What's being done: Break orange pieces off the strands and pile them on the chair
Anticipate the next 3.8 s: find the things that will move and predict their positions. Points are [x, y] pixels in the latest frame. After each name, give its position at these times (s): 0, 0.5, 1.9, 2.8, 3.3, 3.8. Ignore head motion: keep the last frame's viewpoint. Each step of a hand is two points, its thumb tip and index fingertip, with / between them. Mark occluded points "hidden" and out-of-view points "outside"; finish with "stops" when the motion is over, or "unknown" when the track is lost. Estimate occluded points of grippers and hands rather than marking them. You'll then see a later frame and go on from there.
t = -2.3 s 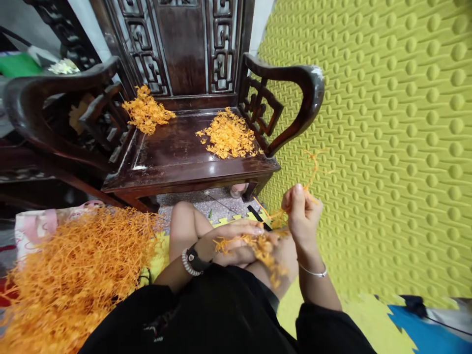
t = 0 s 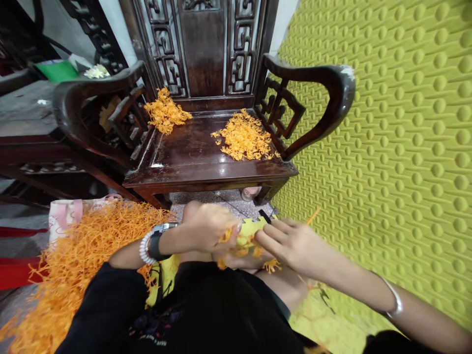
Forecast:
orange plastic branching strand: [260, 250] [305, 241] [397, 261] [280, 220] [282, 263] [318, 224]
left hand: [241, 229]/[230, 238] [205, 165]/[201, 176] [228, 146]/[228, 155] [282, 178]/[273, 208] unknown
right hand: [258, 240]/[260, 245] [327, 221]/[331, 233] [397, 214]/[376, 236] [289, 201]/[289, 211] [323, 243]/[316, 250] [332, 199]/[339, 209]

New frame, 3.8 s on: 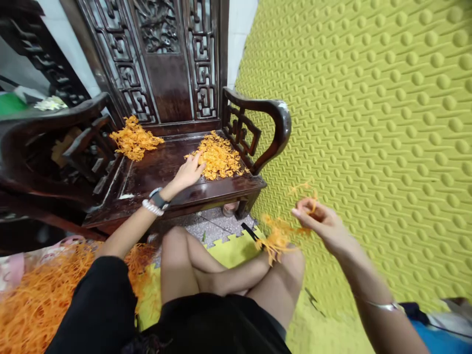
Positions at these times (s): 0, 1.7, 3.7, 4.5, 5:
orange plastic branching strand: [284, 231] [332, 242] [283, 235] [247, 291] [235, 253]
left hand: [205, 163]/[204, 156] [202, 190]/[197, 200] [223, 223]/[221, 234] [234, 274]/[219, 291] [231, 209]/[221, 223]
right hand: [290, 207]/[298, 214] [352, 231]/[367, 260] [284, 220]/[283, 225] [240, 274]/[264, 283] [236, 240]/[258, 259]

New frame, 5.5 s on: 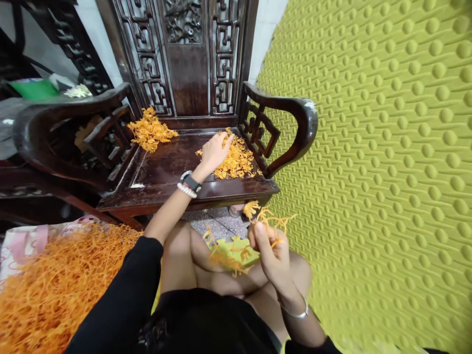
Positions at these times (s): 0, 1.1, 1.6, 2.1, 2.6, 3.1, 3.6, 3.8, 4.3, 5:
orange plastic branching strand: [251, 236] [242, 222] [250, 216] [252, 218] [222, 214] [206, 215] [221, 223] [221, 238] [240, 244] [255, 277]
left hand: [231, 137]/[228, 144] [232, 149]/[234, 145] [243, 149]/[237, 146] [242, 147]/[233, 139] [118, 212]/[129, 226] [182, 243]/[178, 212] [212, 225]/[215, 229] [220, 232]/[225, 234] [204, 249]/[200, 263] [135, 193]/[151, 200]
right hand: [258, 225]/[258, 253] [241, 211]/[237, 226] [249, 206]/[242, 203] [257, 207]/[248, 209] [229, 194]/[216, 208] [222, 190]/[226, 199] [254, 232]/[254, 228] [226, 246]/[234, 210] [233, 245]/[250, 265] [264, 313]/[294, 352]

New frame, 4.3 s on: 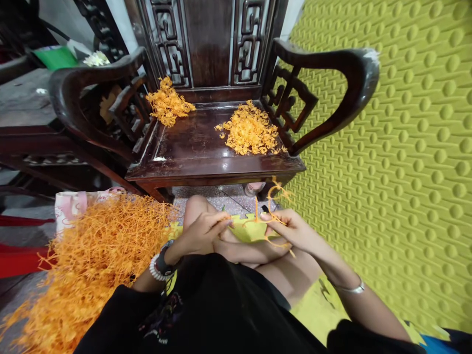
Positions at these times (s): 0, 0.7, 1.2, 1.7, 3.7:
orange plastic branching strand: [265, 216] [281, 247] [334, 211] [359, 177] outside
left hand: [229, 219]/[224, 231] [164, 160]/[178, 170] [244, 134]/[243, 137] [289, 137]/[299, 136] [236, 164]/[225, 171]
right hand: [260, 216]/[275, 236] [291, 277]/[318, 312] [358, 213]/[346, 241] [378, 166]/[350, 204] outside/[463, 289]

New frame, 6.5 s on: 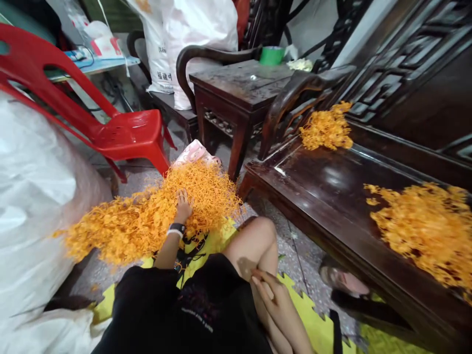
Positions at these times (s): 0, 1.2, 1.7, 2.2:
left hand: [194, 196]/[191, 193] [290, 284]/[286, 304] unknown
right hand: [256, 279]/[249, 275] [299, 315]/[288, 307] [320, 293]/[329, 281] [344, 180]/[339, 172]

